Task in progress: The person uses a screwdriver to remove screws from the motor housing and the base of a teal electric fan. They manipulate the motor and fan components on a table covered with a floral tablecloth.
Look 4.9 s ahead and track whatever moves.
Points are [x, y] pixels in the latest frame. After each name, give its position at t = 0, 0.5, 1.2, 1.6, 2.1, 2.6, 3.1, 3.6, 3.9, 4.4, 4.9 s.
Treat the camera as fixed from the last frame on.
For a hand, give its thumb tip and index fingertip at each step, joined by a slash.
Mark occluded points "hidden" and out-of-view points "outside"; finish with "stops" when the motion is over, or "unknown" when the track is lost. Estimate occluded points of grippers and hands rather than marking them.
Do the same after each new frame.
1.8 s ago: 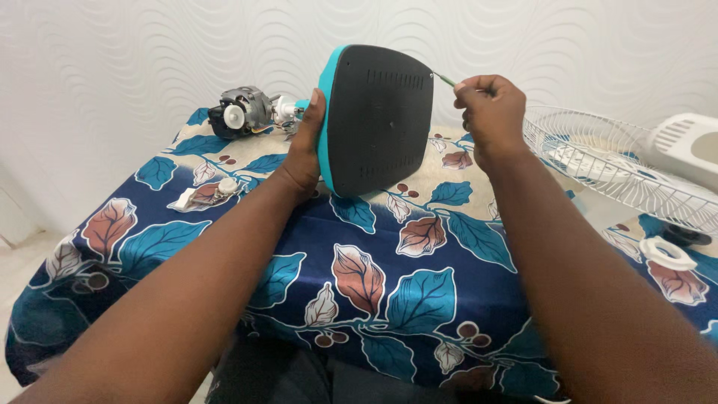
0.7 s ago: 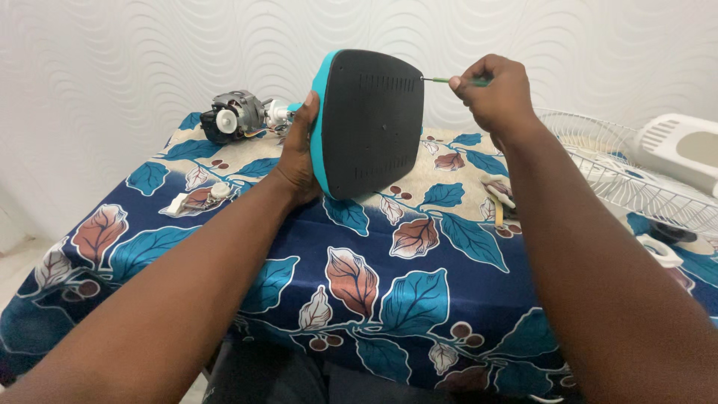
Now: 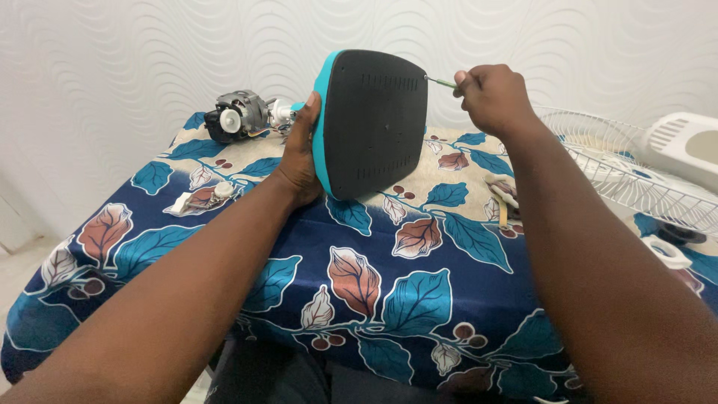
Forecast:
green-handled screwdriver: [453, 85] [441, 58] [432, 56] [428, 59] [424, 62] [443, 52] [434, 58] [438, 61] [442, 61] [444, 56] [440, 52]
right hand: [456, 79]/[459, 93] [428, 70]/[437, 83] [424, 74]/[428, 89] [425, 71]/[427, 86] [424, 74]/[427, 89] [438, 58]/[437, 75] [427, 75]/[427, 87] [425, 78]/[428, 86] [428, 77]/[427, 85] [425, 74]/[431, 80] [419, 75]/[428, 78]

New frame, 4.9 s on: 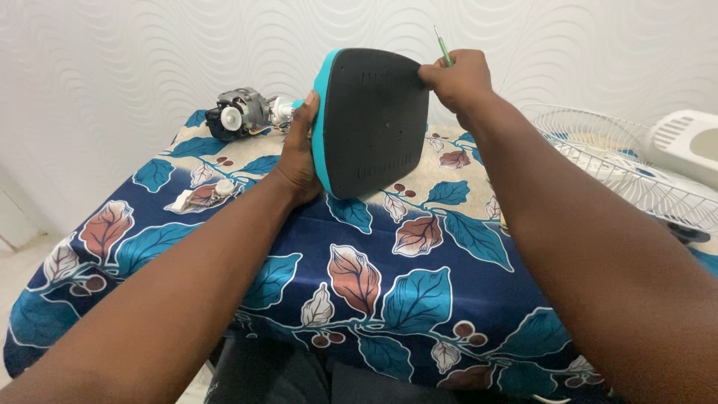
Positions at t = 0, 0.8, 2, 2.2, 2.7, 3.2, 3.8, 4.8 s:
green-handled screwdriver: [444, 50] [442, 54] [455, 77] [458, 83] [470, 87] stops
left hand: [311, 94]/[362, 100] [312, 94]/[362, 98] [296, 90]/[359, 97] [302, 89]/[363, 96] [318, 96]/[366, 108] [324, 101]/[365, 112] [332, 112]/[365, 121] [335, 110]/[369, 121]
right hand: [423, 74]/[432, 76] [431, 75]/[430, 83] [446, 94]/[441, 90] [451, 99]/[460, 91] [467, 86]/[469, 87] [463, 87]/[466, 87] [462, 88]/[465, 90] [476, 75]/[477, 95]

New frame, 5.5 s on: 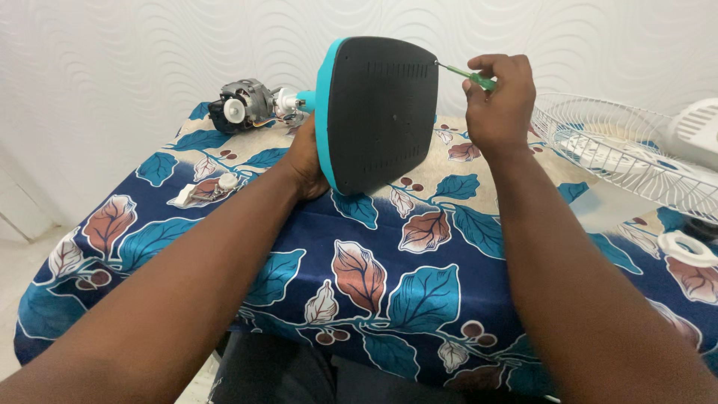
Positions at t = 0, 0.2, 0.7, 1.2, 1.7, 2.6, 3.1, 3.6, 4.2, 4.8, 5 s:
green-handled screwdriver: [472, 76] [468, 76] [463, 61] [455, 35] [447, 41] [443, 56] [451, 46] [488, 75] [484, 68] [484, 65] [485, 62]
right hand: [469, 83]/[474, 65] [461, 77]/[472, 77] [448, 69]/[455, 77] [437, 58]/[434, 70] [435, 58]/[442, 67] [434, 66]/[445, 60] [445, 64]/[455, 62] [486, 71]/[486, 72] [480, 60]/[482, 65] [479, 58]/[482, 63] [480, 54]/[480, 59]

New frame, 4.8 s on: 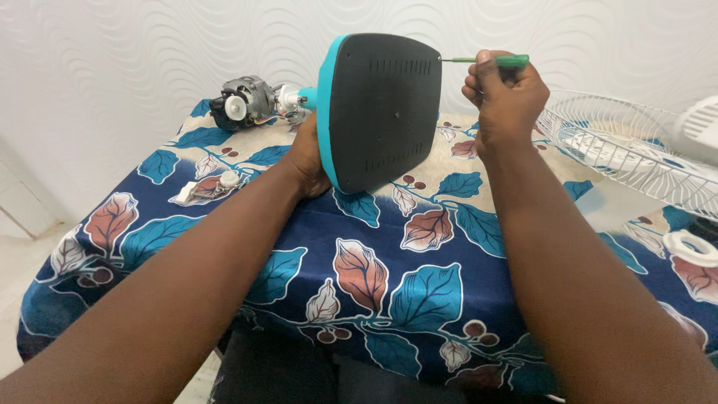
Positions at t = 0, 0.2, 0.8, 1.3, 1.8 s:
right hand: [483, 54]/[486, 59] [484, 49]/[484, 54] [487, 48]/[487, 50] [490, 36]/[487, 62] [476, 48]/[484, 65]

